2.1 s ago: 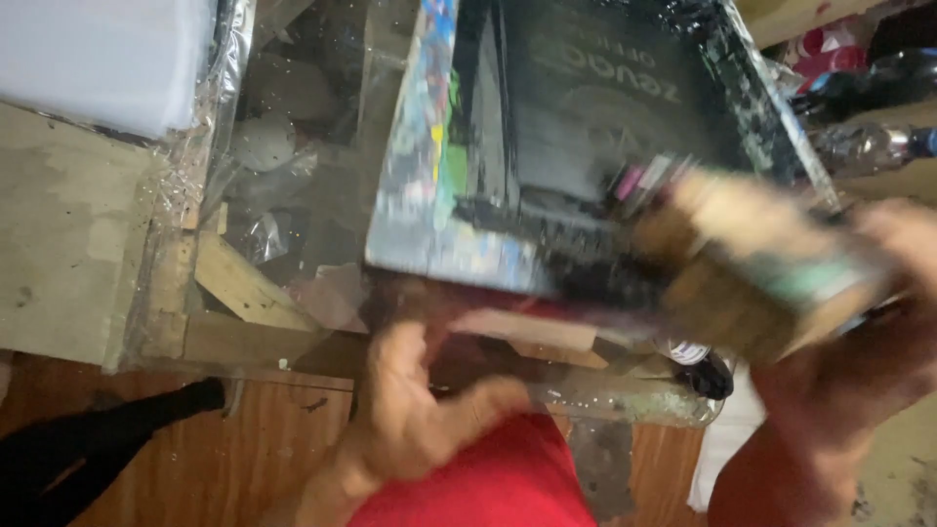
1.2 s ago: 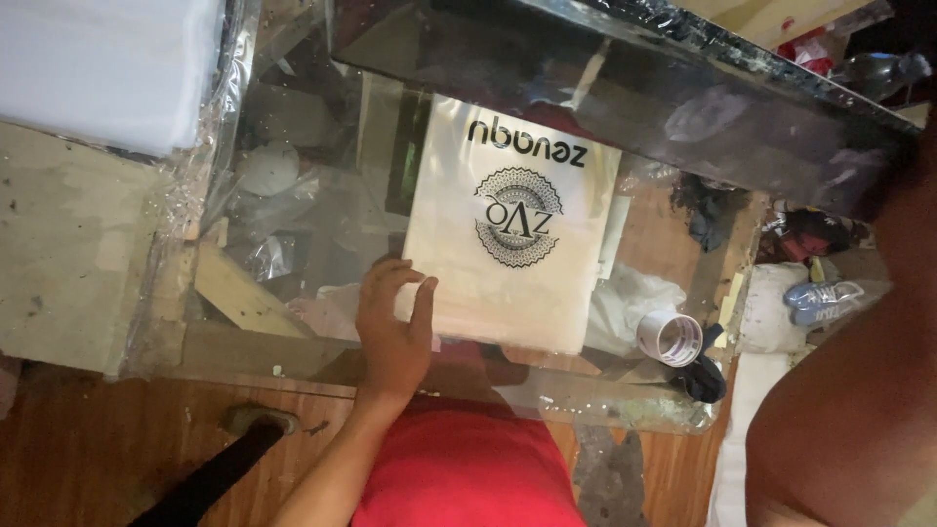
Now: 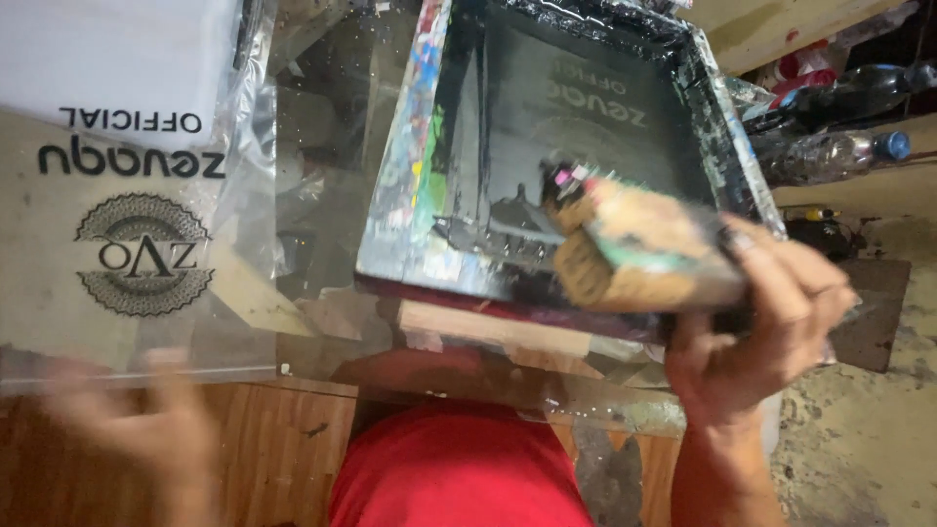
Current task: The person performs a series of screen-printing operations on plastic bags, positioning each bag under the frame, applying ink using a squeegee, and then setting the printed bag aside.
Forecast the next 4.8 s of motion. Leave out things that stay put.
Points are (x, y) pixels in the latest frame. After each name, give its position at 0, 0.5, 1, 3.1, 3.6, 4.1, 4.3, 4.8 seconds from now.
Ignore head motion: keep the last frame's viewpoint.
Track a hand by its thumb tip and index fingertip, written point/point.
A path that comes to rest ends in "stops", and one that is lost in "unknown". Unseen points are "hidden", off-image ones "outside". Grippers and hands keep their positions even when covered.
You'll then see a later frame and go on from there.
paint-stained screen-printing frame: (571, 146) (542, 171) (539, 171) hidden hidden hidden (569, 128) (555, 150)
wooden squeegee: (651, 246) (548, 276) (559, 172) hidden hidden hidden (646, 246) (572, 274)
clear plastic bag: (495, 325) hidden hidden (502, 209) (260, 261) (107, 220) (83, 256) (83, 256)
left hand: (171, 349)/(116, 353) (435, 345)/(403, 359) (436, 343)/(417, 343) (421, 265)/(432, 244) (205, 284)/(213, 257) (41, 345)/outside (285, 347)/(237, 329) (467, 336)/(435, 339)
right hand: (717, 272)/(739, 244) (540, 292)/(544, 250) (553, 197)/(555, 147) unknown

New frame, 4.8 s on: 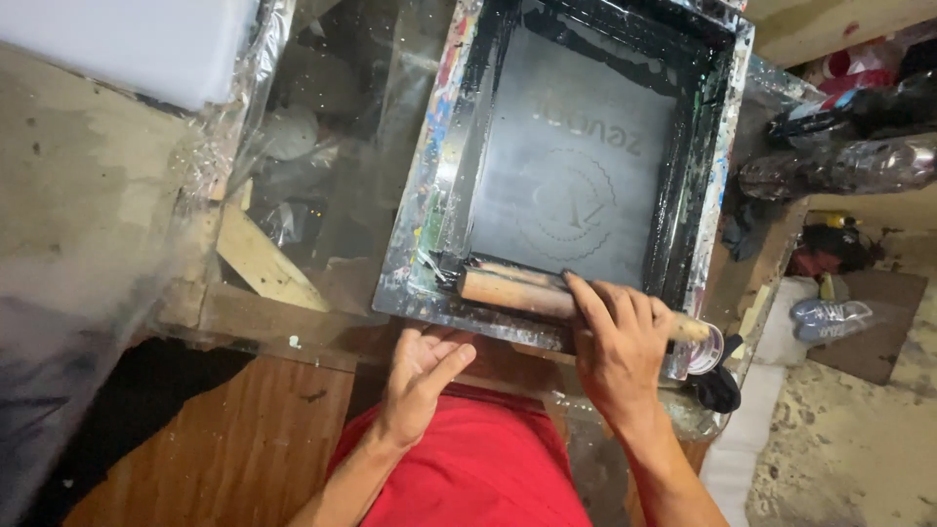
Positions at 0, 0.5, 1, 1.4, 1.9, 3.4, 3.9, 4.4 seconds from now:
paint-stained screen-printing frame: (571, 164) (557, 140) (562, 147) (564, 158) (559, 172) hidden (697, 69) (666, 90)
wooden squeegee: (578, 300) (628, 18) (591, 143) (561, 259) (587, 97) hidden hidden (883, 68)
clear plastic bag: hidden hidden hidden hidden hidden (557, 196) (546, 198) (239, 162)
left hand: (464, 352)/(432, 351) (460, 330)/(426, 338) (451, 319)/(422, 331) (448, 316)/(437, 310) (441, 333)/(438, 339) (451, 252)/(447, 250) (395, 241)/(389, 241) (97, 299)/(50, 297)
right hand: (589, 317)/(574, 273) (623, 44)/outside (592, 161)/(582, 114) (549, 274)/(548, 237) (579, 128)/(586, 65) unknown

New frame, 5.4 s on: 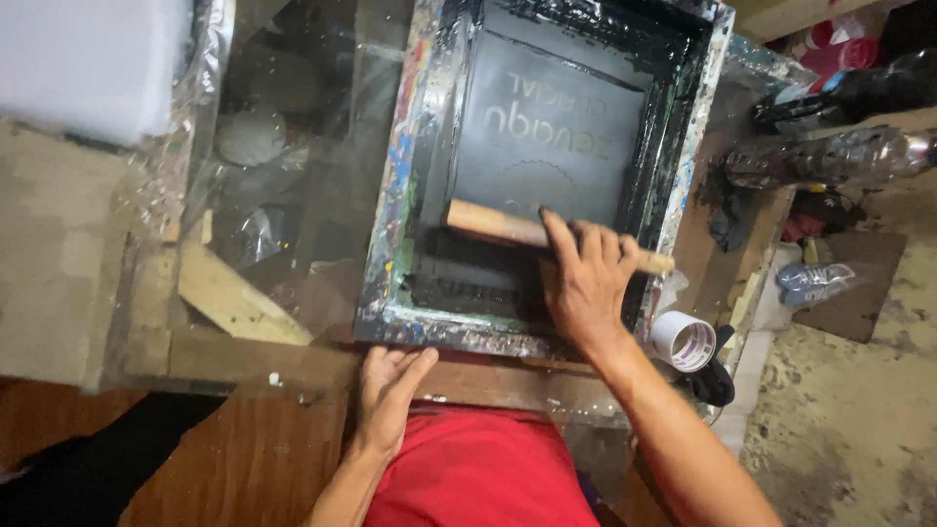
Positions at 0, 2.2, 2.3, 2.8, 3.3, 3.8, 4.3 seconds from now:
paint-stained screen-printing frame: (545, 164) hidden (656, 40) (606, 135) (565, 146) (570, 143) (571, 152)
wooden squeegee: (556, 240) hidden hidden (676, 320) outside (590, 218) (578, 264)
clear plastic bag: hidden (342, 169) (294, 163) (242, 234) (242, 234) (242, 234) hidden
left hand: (431, 350)/(406, 353) (193, 277)/(162, 271) (141, 296)/(99, 291) (497, 393)/(462, 362) (470, 360)/(438, 360) (460, 343)/(436, 351) (456, 341)/(429, 350)

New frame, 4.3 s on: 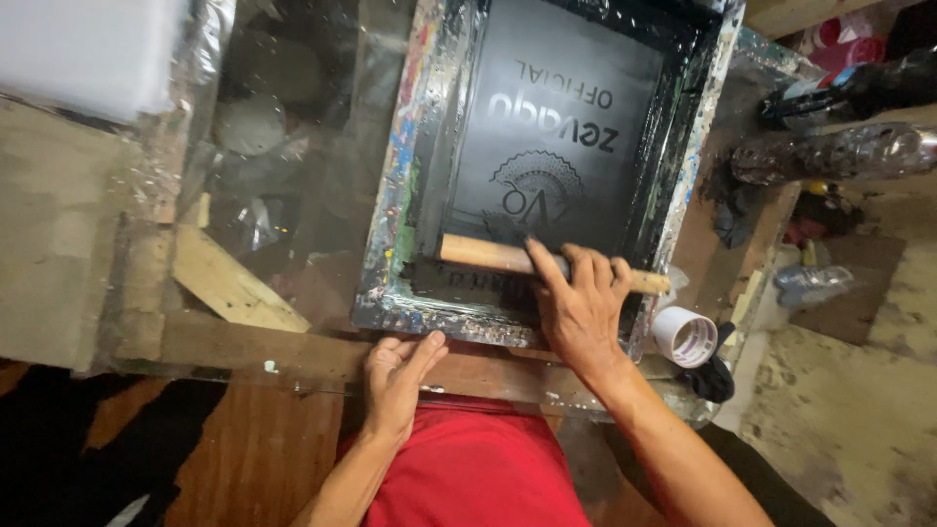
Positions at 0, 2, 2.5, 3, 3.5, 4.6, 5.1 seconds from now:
paint-stained screen-printing frame: (549, 158) (679, 92) (676, 144) (570, 173) (561, 159) (678, 96) (696, 91)
wooden squeegee: (553, 266) hidden (903, 115) (600, 294) (569, 237) hidden hidden
clear plastic bag: hidden (520, 216) (188, 186) (214, 232) (214, 232) hidden hidden
clear plastic bag: hidden hidden (539, 323) (539, 323) (539, 323) (539, 323) (566, 200)
left hand: (436, 340)/(410, 349) (390, 284)/(390, 278) (30, 335)/outside (449, 369)/(409, 381) (447, 343)/(420, 352) (489, 291)/(462, 232) (442, 255)/(441, 252)
right hand: (541, 278)/(533, 243) outside (935, 205)/outside (600, 316)/(609, 269) (555, 254)/(558, 215) (868, 129)/outside unknown

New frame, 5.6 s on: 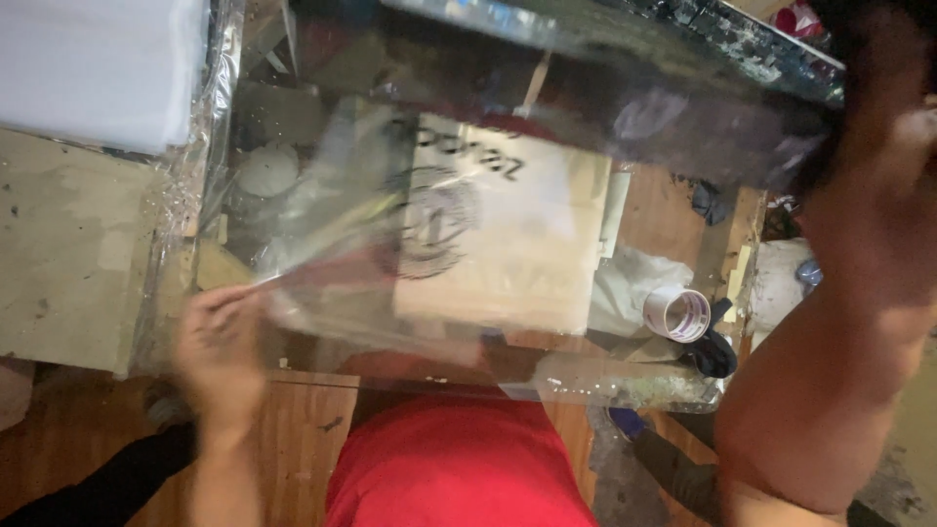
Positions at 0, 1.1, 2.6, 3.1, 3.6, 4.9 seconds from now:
paint-stained screen-printing frame: (615, 73) (512, 177) (508, 182) (586, 97) (623, 69) (527, 190)
wooden squeegee: hidden (552, 61) (540, 143) hidden hidden (547, 303)
clear plastic bag: (403, 227) (210, 357) hidden hidden hidden hidden
clear plastic bag: (512, 227) hidden hidden (502, 246) (506, 221) (211, 281)
left hand: (257, 299)/(244, 293) (433, 381)/(395, 386) (426, 371)/(396, 392) (432, 315)/(389, 266) (415, 302)/(412, 298) (434, 390)/(394, 399)
right hand: (775, 63)/(869, 22) (545, 82)/(542, 44) (548, 173)/(544, 126) (828, 122)/(859, 64) (884, 64)/outside (543, 318)/(542, 279)

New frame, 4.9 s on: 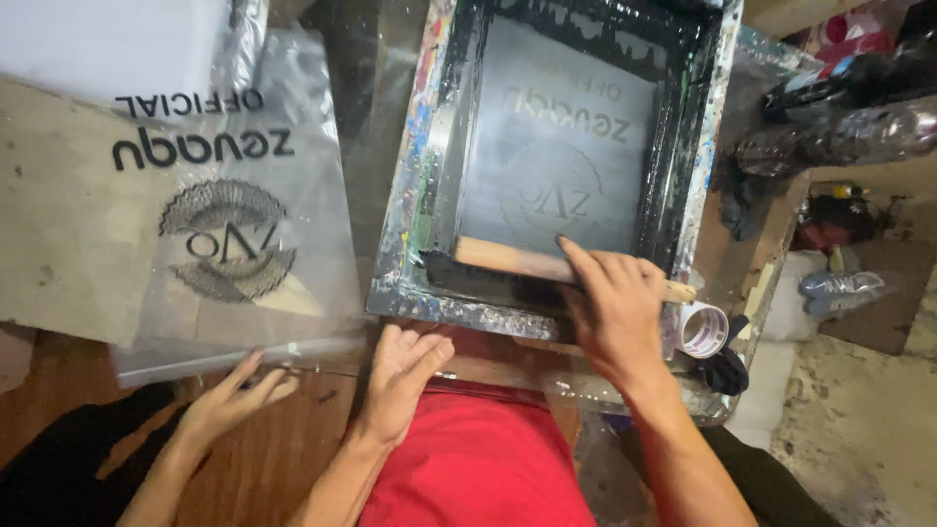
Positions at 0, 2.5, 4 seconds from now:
paint-stained screen-printing frame: (559, 154) (644, 74) (562, 160)
left hand: (446, 351)/(405, 358) (244, 281)/(221, 269) (447, 324)/(438, 321)
right hand: (565, 287)/(569, 246) (921, 103)/(930, 73) (561, 285)/(552, 250)

